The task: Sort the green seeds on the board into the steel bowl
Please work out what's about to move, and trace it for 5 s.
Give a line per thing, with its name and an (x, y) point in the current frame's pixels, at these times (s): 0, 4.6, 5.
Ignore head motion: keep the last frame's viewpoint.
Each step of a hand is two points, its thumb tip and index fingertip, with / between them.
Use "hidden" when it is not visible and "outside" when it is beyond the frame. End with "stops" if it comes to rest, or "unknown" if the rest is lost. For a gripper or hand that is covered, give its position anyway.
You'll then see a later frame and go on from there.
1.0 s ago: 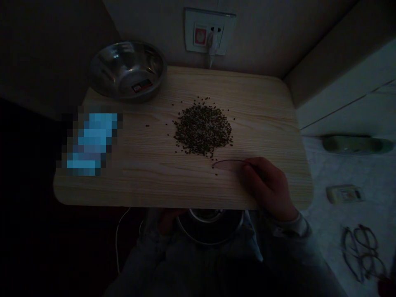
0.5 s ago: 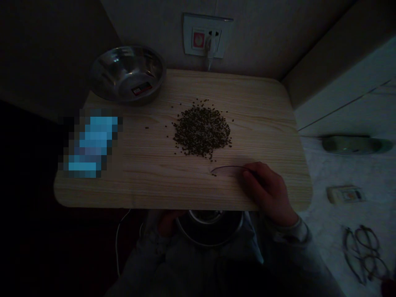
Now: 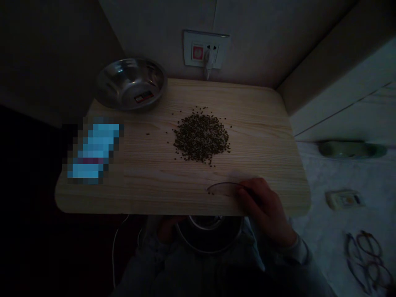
clear plastic scraper: (225, 190) (236, 173) (238, 172)
right hand: (241, 194)/(236, 190) (253, 179)/(248, 175) (255, 178)/(249, 175)

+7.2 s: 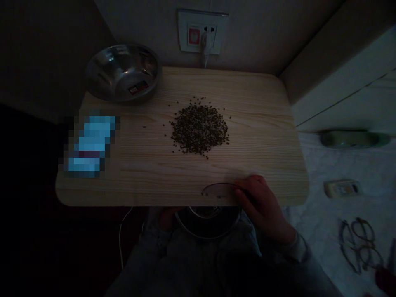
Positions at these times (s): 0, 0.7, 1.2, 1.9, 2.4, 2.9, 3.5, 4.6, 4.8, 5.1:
clear plastic scraper: (220, 191) (217, 202) (223, 157) (221, 168) (227, 161) (217, 165) (216, 162) (207, 164) (207, 164) (210, 163)
large steel bowl: (207, 215) (206, 216) (205, 219) (202, 224) (196, 216) (193, 210) (194, 207) (192, 208) (193, 207) (193, 205)
right hand: (237, 193)/(232, 190) (236, 201)/(231, 201) (240, 160)/(234, 161) (231, 177)/(227, 175) (237, 170)/(231, 167) (232, 173)/(225, 166) (228, 167)/(222, 159) (220, 167)/(215, 162) stops

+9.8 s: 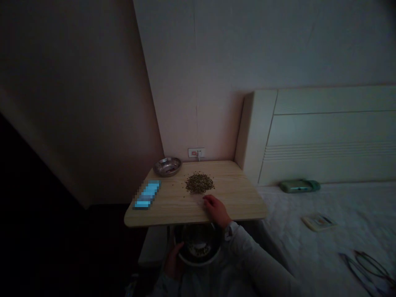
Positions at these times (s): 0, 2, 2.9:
clear plastic scraper: (199, 200) (193, 222) (196, 221)
left hand: (183, 243)/(183, 241) (178, 243)/(177, 237) (183, 248)/(182, 250)
right hand: (205, 200)/(202, 199) (203, 225)/(197, 222) (207, 221)/(202, 219)

